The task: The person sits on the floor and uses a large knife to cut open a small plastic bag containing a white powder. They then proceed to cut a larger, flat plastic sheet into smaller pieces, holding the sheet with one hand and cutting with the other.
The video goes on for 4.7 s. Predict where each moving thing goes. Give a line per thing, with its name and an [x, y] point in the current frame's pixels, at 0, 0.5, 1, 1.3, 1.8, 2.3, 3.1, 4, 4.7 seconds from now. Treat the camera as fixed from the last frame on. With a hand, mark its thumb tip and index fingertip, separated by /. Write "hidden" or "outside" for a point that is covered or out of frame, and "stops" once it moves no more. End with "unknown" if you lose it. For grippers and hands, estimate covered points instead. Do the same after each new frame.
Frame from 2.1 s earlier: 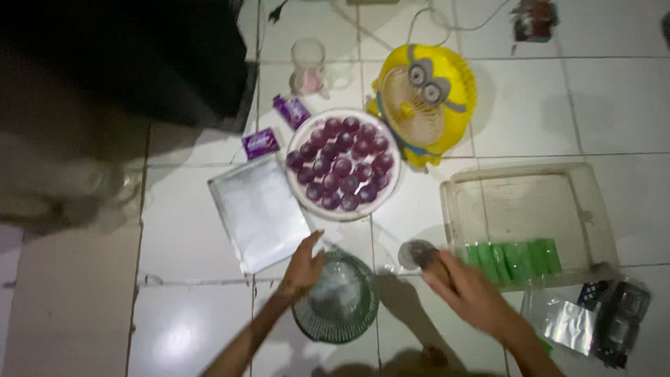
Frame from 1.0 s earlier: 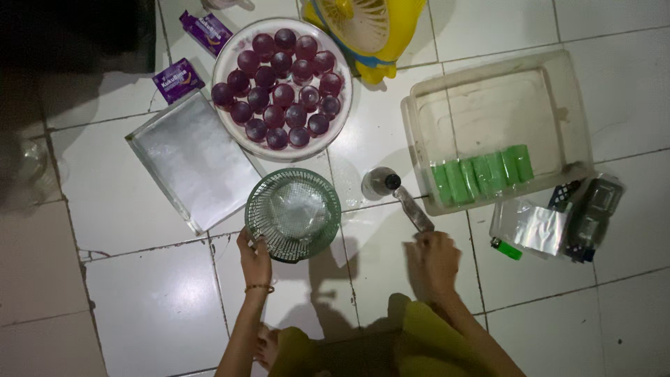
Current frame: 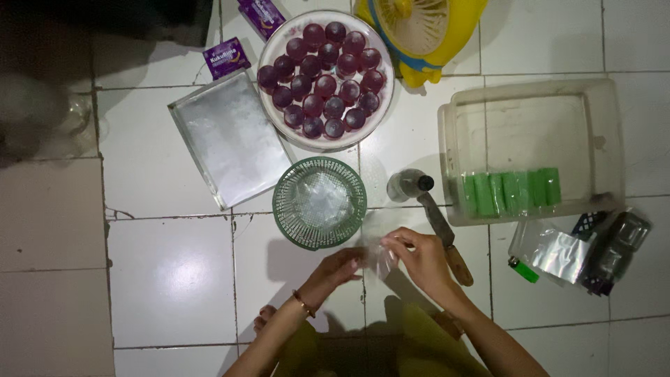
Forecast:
large knife with wooden handle: [443, 235] [443, 235] [426, 257] [431, 257] [418, 209] [331, 237] [318, 261] [356, 308] [352, 288]
small clear plastic bag: [377, 251] [362, 245] [297, 230] [297, 234] [304, 254] [279, 270] [270, 263] [259, 252] [271, 252]
left hand: [354, 260]/[362, 249] [347, 245]/[356, 247] [286, 233]/[295, 231] [277, 228]/[287, 228] [299, 252]/[312, 241] [289, 293]/[300, 274] [258, 282]/[271, 257] [268, 255]/[282, 250] [283, 267]/[297, 257]
right hand: [385, 244]/[384, 242] [393, 243]/[392, 232] [440, 275]/[446, 275] [449, 293]/[453, 279] [422, 279]/[440, 262] [322, 287]/[338, 270] [314, 295]/[330, 293] [378, 339]/[392, 323] [373, 322]/[385, 302]

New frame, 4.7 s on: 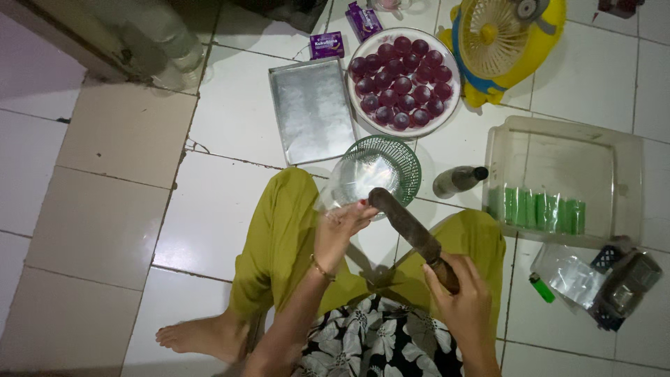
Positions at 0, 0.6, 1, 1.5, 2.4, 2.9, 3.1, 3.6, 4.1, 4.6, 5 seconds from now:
large knife with wooden handle: [416, 235] [422, 238] [421, 239] [421, 239] [401, 217] [407, 220] [413, 226] [411, 223] [416, 230] [409, 226] [422, 229]
small clear plastic bag: [349, 191] [342, 190] [352, 196] [350, 192] [356, 191] [349, 192] [356, 198] [370, 204] [381, 244] [372, 232] [370, 237]
left hand: [359, 203]/[367, 204] [354, 202]/[365, 206] [365, 213]/[370, 215] [364, 214]/[371, 215] [387, 235]/[393, 231] [373, 230]/[382, 230] [373, 232]/[383, 232] [373, 236]/[383, 240] [364, 239]/[371, 236] [371, 229]/[379, 229] [362, 226]/[370, 224]
right hand: [427, 269]/[441, 255] [433, 271]/[450, 258] [432, 273]/[448, 259] [433, 272]/[449, 260] [414, 249]/[428, 233] [419, 257]/[431, 241] [426, 260]/[436, 245] [425, 256]/[437, 240] [429, 265]/[443, 247] [423, 259]/[437, 243] [434, 262]/[448, 246]

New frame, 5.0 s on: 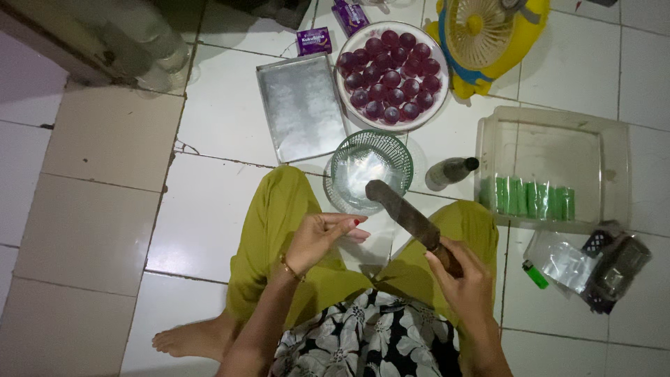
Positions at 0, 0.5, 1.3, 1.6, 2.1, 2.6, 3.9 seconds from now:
large knife with wooden handle: [415, 223] [405, 220] [430, 229] [428, 230] [411, 221] [408, 217] [406, 249]
small clear plastic bag: [363, 232] [372, 238] [356, 243] [354, 243] [338, 207] [355, 197] [336, 187]
left hand: [355, 222]/[364, 220] [365, 231]/[374, 228] [346, 228]/[354, 227] [332, 219]/[350, 229] [357, 204]/[363, 180] [360, 212]/[372, 195] [337, 191]/[349, 185]
right hand: [428, 255]/[441, 239] [422, 254]/[433, 236] [450, 260]/[459, 238] [444, 262]/[454, 241] [419, 254]/[431, 239] [417, 252]/[430, 237] [420, 281]/[431, 264]

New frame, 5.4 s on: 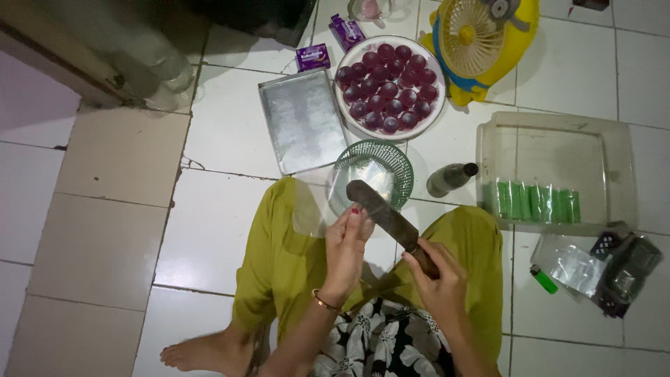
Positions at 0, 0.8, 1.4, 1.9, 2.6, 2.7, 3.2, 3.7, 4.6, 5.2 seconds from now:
large knife with wooden handle: [395, 224] [405, 223] [424, 228] [415, 225] [417, 230] [418, 233] [403, 227] [414, 235] stops
small clear plastic bag: [333, 205] [355, 197] [350, 198] [360, 216] [360, 218] [358, 218] [368, 232] [357, 224] [368, 233] [377, 250]
left hand: [354, 214]/[360, 202] [362, 217]/[371, 208] [356, 213]/[372, 205] [375, 226]/[389, 220] [368, 229]/[382, 220] [363, 230]/[379, 221] [381, 245]/[394, 239] [364, 231]/[371, 212] [368, 230]/[381, 221] [367, 238]/[382, 227]
right hand: [405, 255]/[418, 239] [419, 256]/[429, 240] [439, 259]/[453, 243] [432, 256]/[442, 237] [435, 262]/[444, 242] [434, 264]/[443, 244] [423, 258]/[429, 240] [434, 265]/[443, 247] stops

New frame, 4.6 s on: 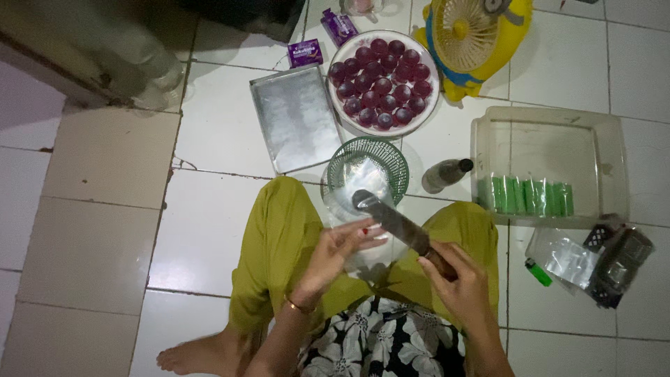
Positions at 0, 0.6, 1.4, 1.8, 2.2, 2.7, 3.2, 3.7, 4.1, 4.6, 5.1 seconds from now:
large knife with wooden handle: [405, 230] [409, 230] [408, 226] [413, 220] [442, 212] [473, 209] [629, 274] [638, 295] [624, 255] [491, 212] [462, 215]
round green plastic basket: [367, 176] [367, 176] [367, 176] [367, 176] [367, 176] [382, 173] [390, 173] [388, 177] [378, 177] stops
small clear plastic bag: [362, 232] [371, 250] [366, 238] [365, 242] [360, 189] [373, 182] stops
stack of clear plastic bags: [562, 257] [562, 257] [562, 257] [562, 257] [562, 257] [562, 257] [562, 257] [573, 258] [516, 237] [423, 229] [410, 237]
left hand: [362, 230]/[375, 220] [361, 238]/[376, 226] [355, 228]/[369, 222] [350, 225]/[368, 224] [356, 172]/[360, 170] [354, 179]/[350, 155] [353, 195]/[350, 167] [359, 201]/[364, 182] [387, 214]/[392, 201] [412, 238]/[417, 227] [411, 244]/[406, 226]
right hand: [421, 259]/[430, 240] [425, 261]/[433, 243] [423, 255]/[431, 236] [431, 250]/[438, 236] [453, 243]/[462, 231] [474, 241]/[481, 236] [581, 260]/[583, 274] [594, 273]/[596, 284] [557, 256]/[573, 266] [451, 239]/[463, 241] [434, 245]/[444, 246]

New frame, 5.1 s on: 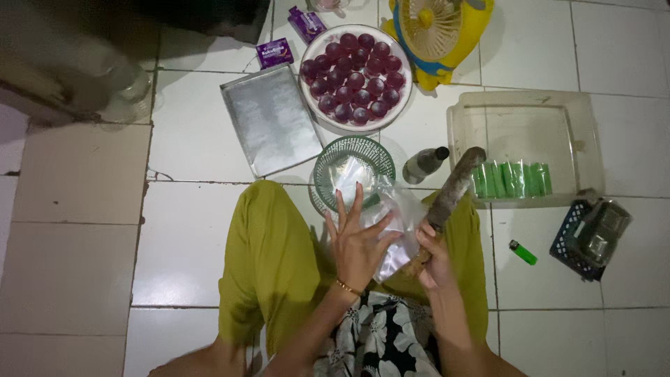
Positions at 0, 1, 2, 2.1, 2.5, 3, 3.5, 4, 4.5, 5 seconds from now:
large knife with wooden handle: [446, 203] [451, 201] [420, 207] [427, 202] [425, 189] [456, 191] [457, 191] [516, 202] [466, 176] [431, 223]
stack of clear plastic bags: [396, 230] [399, 229] [380, 242] [363, 246] stops
small clear plastic bag: hidden hidden [341, 196] [352, 198] [368, 214] [303, 219] [370, 238] [301, 209] [281, 234] [275, 242]
small clear plastic bag: hidden hidden hidden hidden hidden [392, 218] [396, 216] [432, 223] [401, 216] [365, 226]
left hand: [397, 237]/[391, 219] [384, 233]/[386, 224] [321, 217]/[323, 213] [326, 219]/[326, 214] [347, 225]/[347, 219] [284, 216]/[287, 212] [358, 239]/[381, 253] [313, 219]/[323, 208] [279, 237]/[248, 229] [331, 193]/[386, 225]
right hand: [420, 235]/[430, 236] [424, 229]/[433, 229] [404, 235]/[409, 243] [408, 230]/[413, 237] [387, 225]/[405, 229] [416, 219]/[428, 223] [411, 227]/[427, 229] [454, 227]/[469, 233] [415, 210]/[432, 206] [405, 223]/[410, 216]

